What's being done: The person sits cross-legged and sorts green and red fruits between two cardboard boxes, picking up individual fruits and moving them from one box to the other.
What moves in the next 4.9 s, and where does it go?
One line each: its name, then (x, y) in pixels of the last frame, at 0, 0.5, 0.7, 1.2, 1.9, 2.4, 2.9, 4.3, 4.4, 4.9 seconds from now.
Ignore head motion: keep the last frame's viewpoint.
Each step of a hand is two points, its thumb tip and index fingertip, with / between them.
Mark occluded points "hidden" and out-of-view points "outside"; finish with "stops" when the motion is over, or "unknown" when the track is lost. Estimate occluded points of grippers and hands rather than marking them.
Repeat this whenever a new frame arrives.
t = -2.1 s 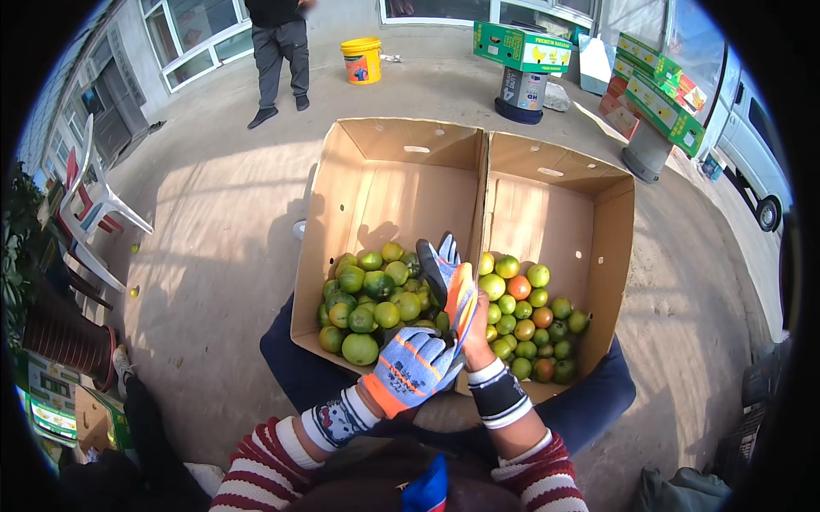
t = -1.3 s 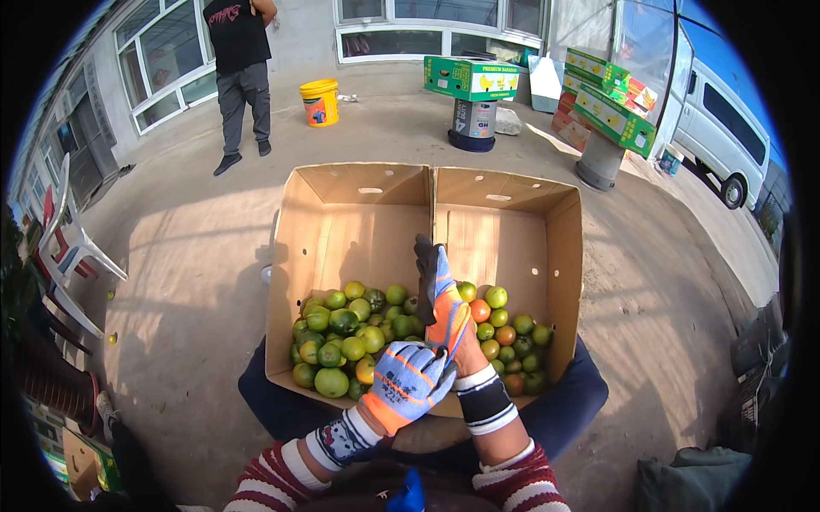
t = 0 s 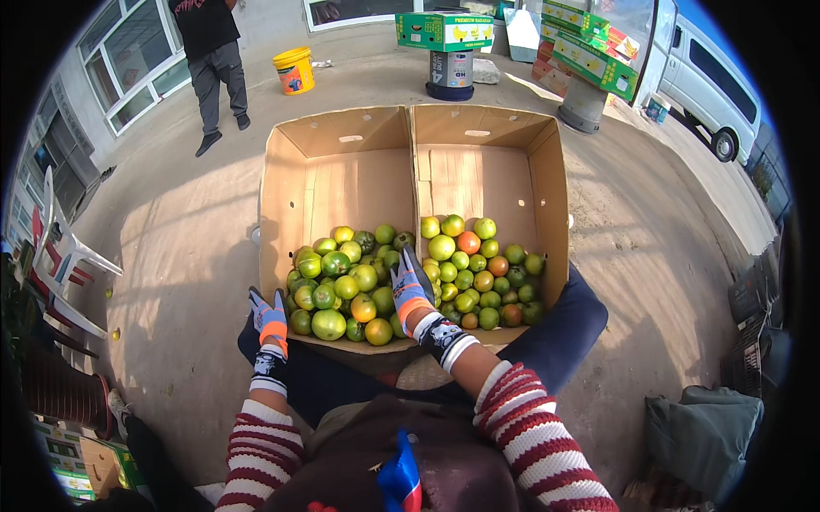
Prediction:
orange-red tomato: (364, 308) (364, 308) (364, 308) (364, 308) (426, 283) hidden hidden hidden hidden hidden
green tomato: hidden hidden hidden hidden hidden (349, 265) (452, 288) hidden hidden hidden
yellow-green tomato: (378, 332) (378, 332) (378, 332) (378, 332) (378, 332) (378, 332) (378, 332) hidden hidden (445, 293)
left hand: (277, 291)/(249, 286) (276, 305)/(267, 305) (284, 301)/(271, 290) (363, 309)/(353, 265) (411, 281)/(423, 259) (370, 306)/(369, 270) (441, 277)/(449, 263) (401, 341)/(388, 312) (402, 337)/(386, 311) (431, 308)/(441, 297)
right hand: (399, 287)/(386, 269) (407, 293)/(403, 277) (406, 282)/(405, 270) (493, 284)/(520, 259) (409, 309)/(418, 247) (482, 301)/(506, 272) (438, 307)/(447, 258) (472, 289)/(493, 265) (468, 296)/(486, 272) (434, 313)/(445, 270)

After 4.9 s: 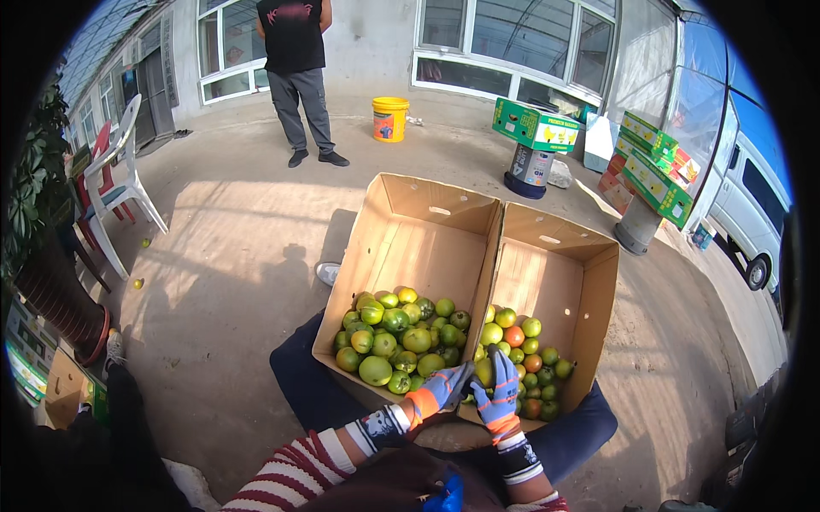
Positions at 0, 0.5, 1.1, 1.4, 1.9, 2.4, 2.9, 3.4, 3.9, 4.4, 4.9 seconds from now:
green tomato: hidden (408, 360) (410, 363) (483, 379) hidden hidden hidden hidden hidden hidden hidden
green tomato: hidden hidden hidden hidden hidden hidden (449, 362) (545, 370) hidden hidden hidden
green tomato: hidden hidden hidden hidden (440, 390) (440, 390) (440, 390) (440, 390) (440, 390) (440, 391) (455, 366)
left hand: (465, 381)/(475, 373) (410, 393)/(406, 363) (421, 373)/(403, 344) (475, 373)/(486, 353) (399, 379)/(391, 343) (433, 383)/(446, 357) (446, 359)/(439, 345) (373, 355)/(363, 323) (459, 364)/(469, 346) (438, 400)/(449, 372) (449, 359)/(452, 353)
right hand: (471, 386)/(494, 352) (514, 380)/(538, 362) (497, 378)/(523, 352) (460, 393)/(488, 349) (524, 375)/(544, 366) (502, 383)/(525, 367) (461, 391)/(486, 349) (533, 371)/(564, 361) (454, 389)/(478, 343) (523, 381)/(550, 360) (453, 398)/(478, 352)

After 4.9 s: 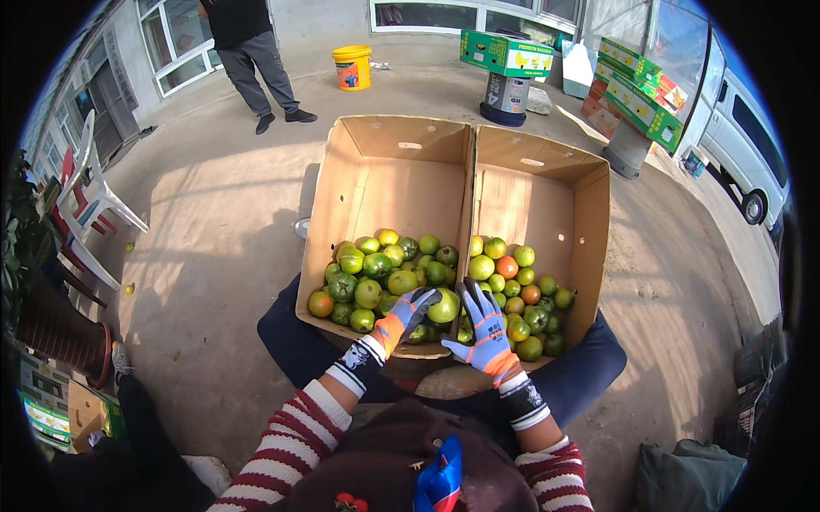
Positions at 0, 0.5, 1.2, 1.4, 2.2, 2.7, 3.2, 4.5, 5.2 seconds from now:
large green tomato: (402, 283) (418, 289) (441, 298) (479, 301) hidden hidden hidden hidden hidden
green tomato: (368, 293) (368, 293) (368, 293) (368, 293) (447, 295) (496, 296) hidden hidden hidden
left hand: (436, 299)/(439, 292) (411, 307)/(413, 272) (439, 295)/(436, 281) (446, 292)/(442, 272) (386, 312)/(373, 275) (465, 303)/(457, 275) (350, 313)/(332, 278) (366, 292)/(328, 265) (396, 287)/(414, 294)
right hand: (445, 341)/(463, 287) (521, 306)/(551, 290) (439, 326)/(461, 275) (460, 314)/(488, 273) (512, 310)/(538, 289) (479, 310)/(513, 275) (505, 310)/(537, 283) (518, 307)/(553, 284) (489, 312)/(519, 276)

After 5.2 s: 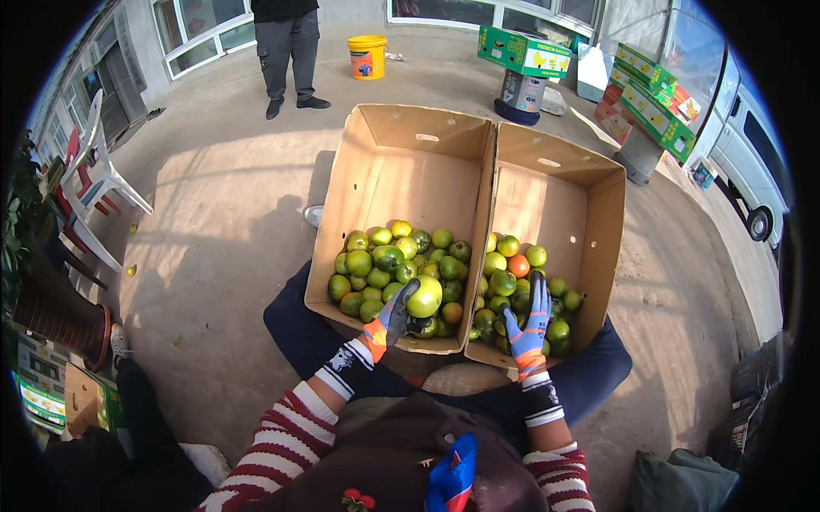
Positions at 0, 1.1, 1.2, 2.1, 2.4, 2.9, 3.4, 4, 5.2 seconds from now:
striped green tomato: hidden (429, 303) (449, 308) hidden hidden hidden hidden hidden hidden
green tomato: hidden hidden hidden (423, 288) (506, 302) (547, 275) (528, 245) hidden hidden
dark green striped tomato: (388, 259) (388, 259) (388, 259) (388, 259) (388, 259) (393, 247) (398, 237) (548, 244) hidden
left hand: (412, 280)/(429, 287) (419, 297)/(428, 289) (440, 302)/(447, 293) (432, 281)/(419, 277) (501, 303)/(500, 286) (437, 262)/(420, 222) (402, 248)/(389, 228) (452, 294)/(456, 260) (436, 300)/(442, 272)
right hand: (503, 310)/(536, 276) (496, 315)/(521, 282) (481, 328)/(510, 283) (548, 309)/(573, 311) (513, 316)/(530, 283) (533, 284)/(564, 263) (504, 272)/(535, 243) (529, 260)/(556, 237) (550, 286)/(569, 284)

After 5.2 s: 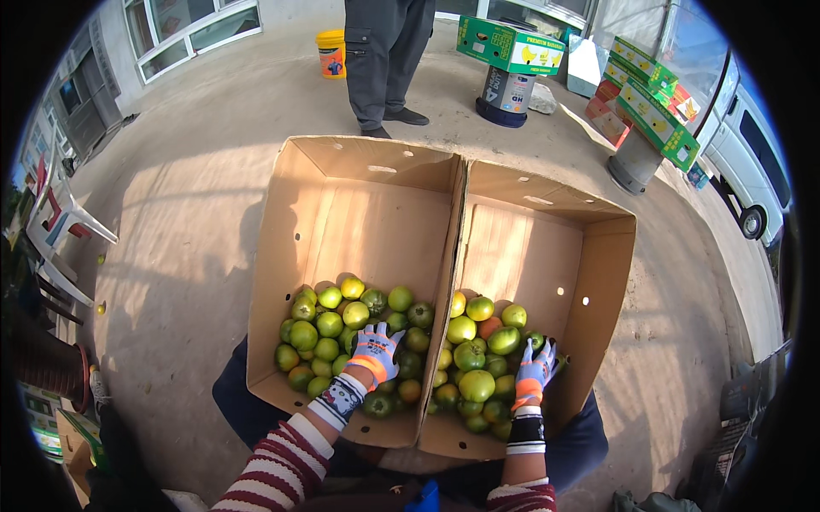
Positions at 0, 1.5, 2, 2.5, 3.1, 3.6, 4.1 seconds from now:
light green tomato: hidden (401, 325) (486, 340) hidden hidden hidden hidden
green tomato: hidden hidden hidden hidden (493, 360) (556, 334) (558, 334)
light green tomato: (400, 298) (400, 298) (400, 298) (400, 298) (400, 298) (419, 327) (443, 363)
left hand: (394, 366)/(401, 331) (394, 315)/(398, 308) (427, 353)/(436, 323) (370, 341)/(352, 323) (430, 348)/(434, 317) (401, 318)/(406, 285) (422, 369)/(435, 347)
right hand: (527, 342)/(550, 337) (512, 344)/(530, 323) (492, 353)/(510, 313) (517, 347)/(538, 323) (496, 364)/(515, 329) (534, 346)/(554, 331) (423, 394)/(457, 335)

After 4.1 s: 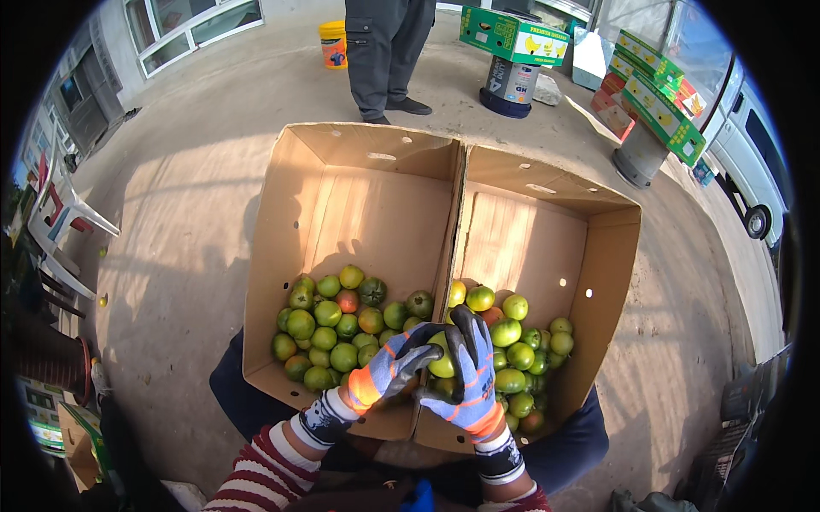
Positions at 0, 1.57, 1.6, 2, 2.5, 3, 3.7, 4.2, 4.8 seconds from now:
dark green tomato: (372, 291) hidden hidden hidden (480, 379) hidden hidden hidden hidden
yellow tomato: (351, 276) (351, 276) (351, 276) (351, 276) (351, 276) (359, 277) (495, 388) hidden hidden
left hand: (421, 360)/(435, 338) (386, 309)/(385, 272) (384, 311)/(385, 275) (393, 316)/(369, 294) (439, 379)/(455, 362) (367, 292)/(360, 263) (481, 400)/(491, 365) (402, 333)/(409, 302) (447, 379)/(457, 343)
right hand: (421, 387)/(457, 326) (550, 353)/(571, 337) (546, 354)/(566, 338) (534, 352)/(562, 330) (475, 388)/(491, 354) (535, 360)/(548, 342) (498, 400)/(520, 348) (520, 366)/(541, 345) (463, 390)/(487, 349)

